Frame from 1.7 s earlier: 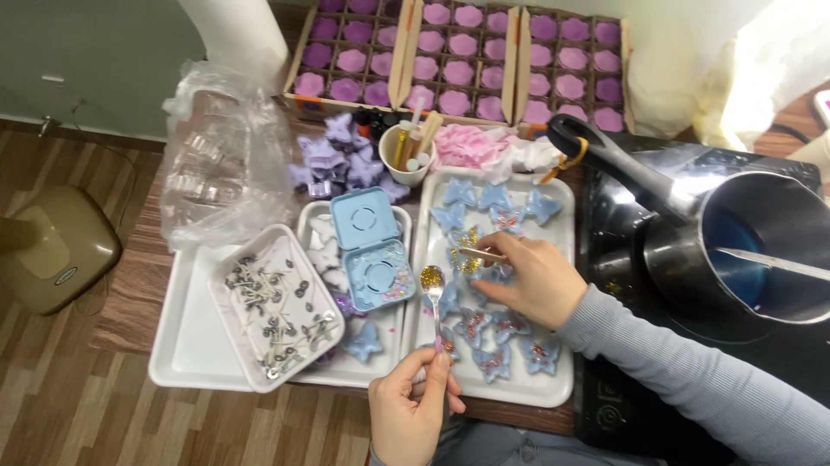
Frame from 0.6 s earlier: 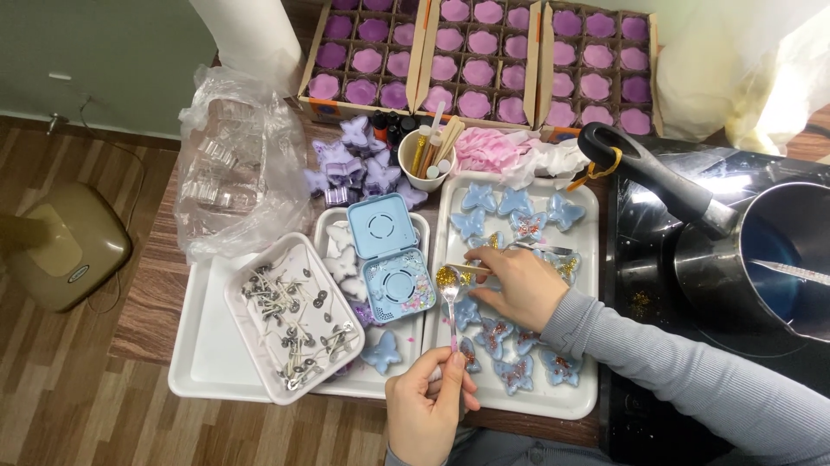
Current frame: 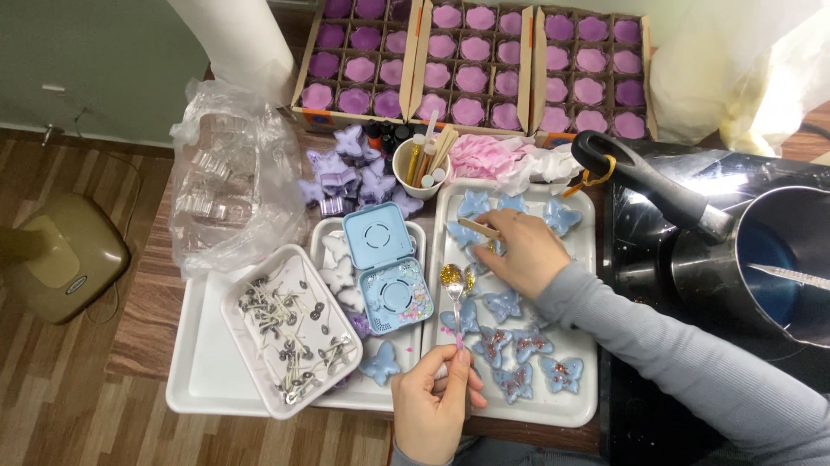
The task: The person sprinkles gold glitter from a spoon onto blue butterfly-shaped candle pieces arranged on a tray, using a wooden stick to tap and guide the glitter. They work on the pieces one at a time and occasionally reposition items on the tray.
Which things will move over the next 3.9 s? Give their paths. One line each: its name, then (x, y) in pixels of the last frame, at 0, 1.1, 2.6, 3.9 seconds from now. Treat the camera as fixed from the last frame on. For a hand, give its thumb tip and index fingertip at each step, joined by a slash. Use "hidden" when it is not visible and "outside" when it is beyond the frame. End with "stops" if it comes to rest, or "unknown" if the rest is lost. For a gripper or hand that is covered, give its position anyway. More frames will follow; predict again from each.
small metal glitter spoon: (458, 321) (472, 325) (638, 398) (645, 399)
flat wooden stick: (479, 228) (514, 242) (689, 388) (671, 399)
blue butterfly candle piece: (464, 233) (515, 249) (646, 346) (646, 346)
left hand: (465, 354)/(474, 360) (478, 364)/(488, 370) (640, 434)/(641, 453) (646, 431)/(646, 450)
right hand: (475, 251)/(479, 225) (502, 265)/(534, 226) (713, 407)/(707, 388) (707, 417)/(706, 399)

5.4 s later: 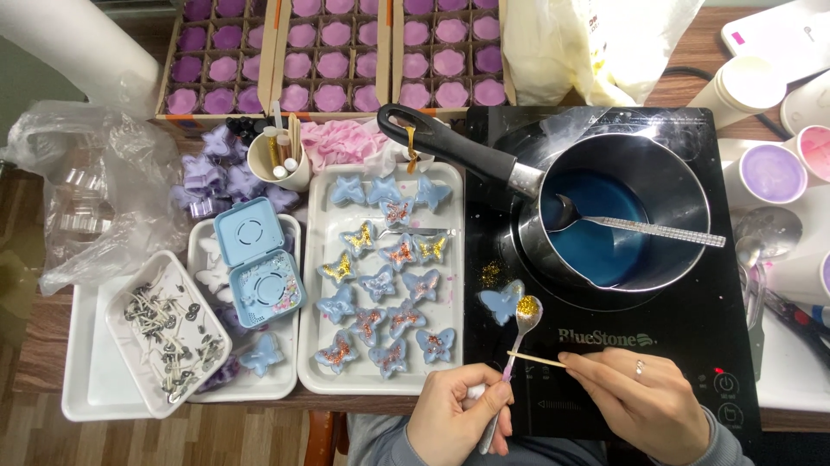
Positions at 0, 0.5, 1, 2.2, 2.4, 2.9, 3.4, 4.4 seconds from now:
right hand: (574, 373)/(569, 353) (574, 374)/(569, 352) (577, 379)/(569, 355) (570, 384)/(560, 358) (569, 385)/(558, 361) (569, 377)/(562, 346) (581, 375)/(568, 346) (574, 376)/(551, 347)

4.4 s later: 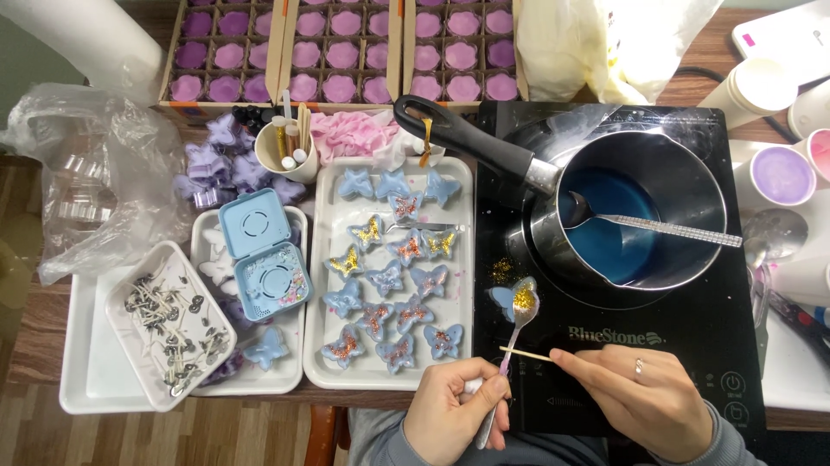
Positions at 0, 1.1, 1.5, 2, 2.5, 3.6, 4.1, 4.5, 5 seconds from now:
left hand: (502, 380)/(506, 401) (493, 379)/(499, 400) (492, 378)/(498, 399) (494, 378)/(500, 399) (499, 392)/(504, 411) (500, 396)/(504, 413) (503, 399)/(506, 418) (502, 394)/(507, 413) (502, 388)/(505, 408)
right hand: (583, 374)/(561, 345) (571, 368)/(551, 339) (572, 368)/(550, 339) (576, 368)/(554, 339) (587, 378)/(562, 347) (592, 383)/(566, 351) (595, 381)/(570, 349) (601, 382)/(575, 349) (602, 378)/(577, 345)

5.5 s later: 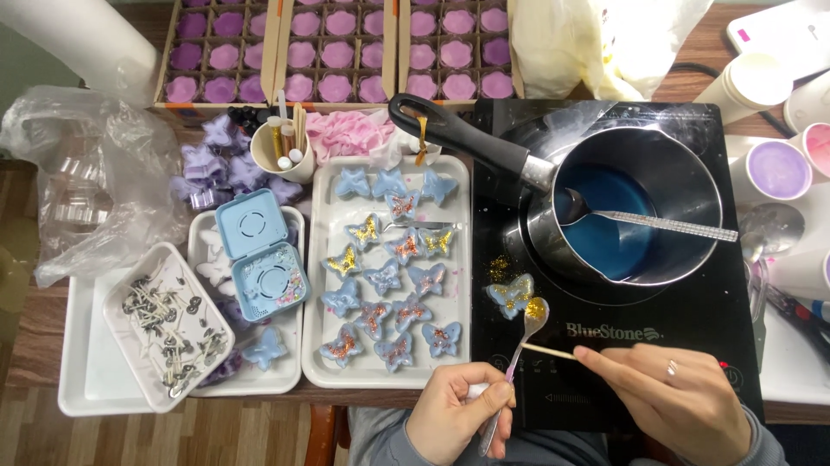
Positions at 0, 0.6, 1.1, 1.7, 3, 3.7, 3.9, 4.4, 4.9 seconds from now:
small metal glitter spoon: (516, 355) (517, 351) (511, 349) (503, 349) (498, 349) (507, 355) (508, 357) (506, 354) (513, 353)
flat wooden stick: (552, 352) (554, 348) (541, 343) (532, 346) (520, 352) (528, 352) (530, 357) (532, 353) (540, 350)
left hand: (507, 385)/(511, 406) (505, 382)/(510, 405) (501, 378)/(506, 401) (495, 376)/(500, 399) (491, 374)/(495, 397) (497, 388)/(503, 408) (498, 391)/(504, 411) (496, 388)/(500, 408) (503, 386)/(507, 408)
right hand: (612, 377)/(585, 340) (611, 372)/(589, 339) (591, 364)/(571, 336) (582, 367)/(562, 340) (577, 374)/(554, 341) (581, 375)/(560, 343) (583, 374)/(565, 347) (584, 372)/(564, 343) (594, 372)/(573, 341)

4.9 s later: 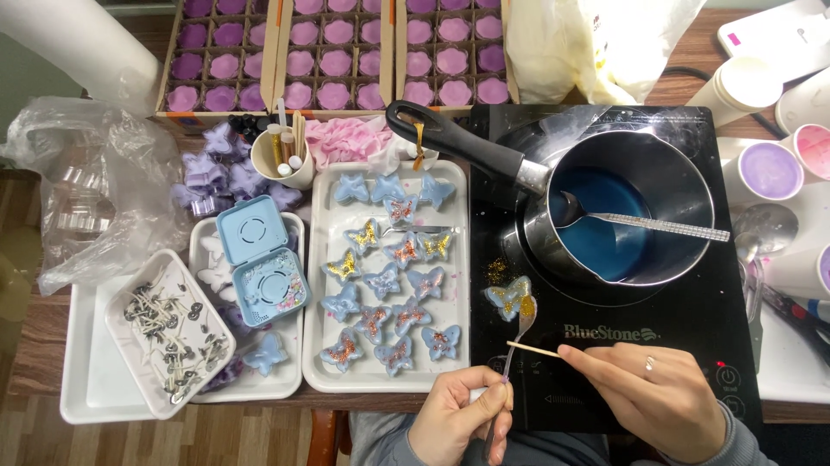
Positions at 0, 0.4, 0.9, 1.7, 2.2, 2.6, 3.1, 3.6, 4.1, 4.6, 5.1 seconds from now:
small metal glitter spoon: (511, 353) (514, 354) (483, 339) (466, 341) (413, 326) (361, 297) (348, 282) (346, 280) (350, 275) (356, 272) (356, 288)
flat wooden stick: (538, 349) (539, 347) (576, 311) (531, 309) (458, 284) (388, 241) (361, 203) (362, 198) (377, 176) (372, 176) (364, 183)
blue butterfly candle piece: (507, 298) (507, 298) (507, 298) (507, 308) (435, 286) (372, 251) (347, 211) (349, 207) (348, 217) stops
left hand: (501, 385)/(506, 408) (505, 389)/(508, 411) (478, 373)/(488, 387) (460, 374)/(470, 389) (413, 362)/(424, 373) (367, 333)/(380, 340) (353, 312)/(367, 317) (351, 308)/(365, 316) (357, 303)/(369, 310) (361, 300)/(374, 309) (360, 320)/(374, 329)
right hand: (591, 371)/(570, 340) (593, 369)/(571, 339) (592, 328)/(582, 312) (521, 332)/(520, 279) (450, 313)/(454, 268) (384, 274)/(386, 234) (362, 233)/(370, 201) (360, 228)/(378, 198) (382, 198)/(386, 173) (383, 201)/(382, 169) (371, 209)/(376, 175)

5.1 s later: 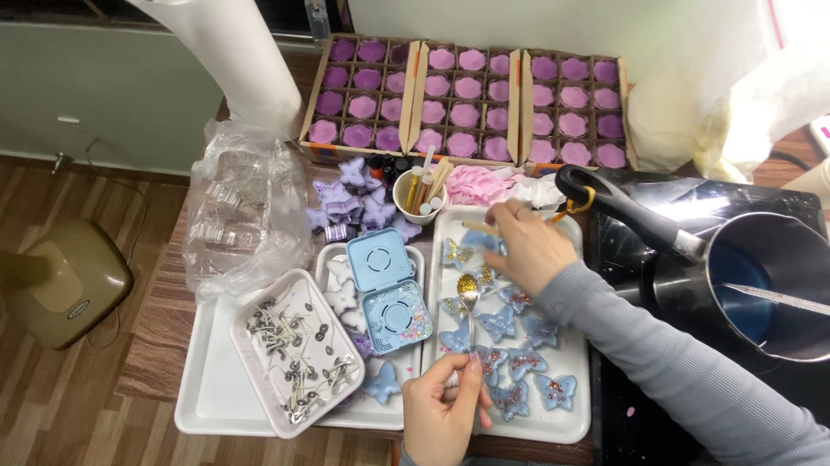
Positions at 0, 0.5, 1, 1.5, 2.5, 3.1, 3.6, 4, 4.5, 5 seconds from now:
small metal glitter spoon: (471, 329) (513, 357) (582, 378) (603, 393) (617, 409) (615, 407) (619, 414) (624, 416) (622, 417) (616, 414)
flat wooden stick: (481, 228) (589, 334) (637, 369) (703, 408) (649, 418) (647, 415) (665, 425) (661, 427) (665, 428) (653, 412)
blue butterfly candle piece: (481, 241) (582, 342) (636, 367) (643, 369) stops
left hand: (477, 363)/(486, 373) (513, 398)/(520, 406) (575, 412)/(576, 434) (606, 432)/(605, 445) (604, 444)/outside (600, 441)/outside (603, 445)/outside (606, 443)/outside (602, 441)/outside (598, 440)/outside
right hand: (486, 254)/(494, 222) (588, 362)/(593, 317) (632, 396)/(642, 347) (706, 425)/(697, 392) (680, 441)/(674, 422) (681, 438)/(674, 417) (702, 445)/(695, 423) (700, 444)/(692, 424) (703, 442)/(696, 425) (695, 438)/(684, 412)

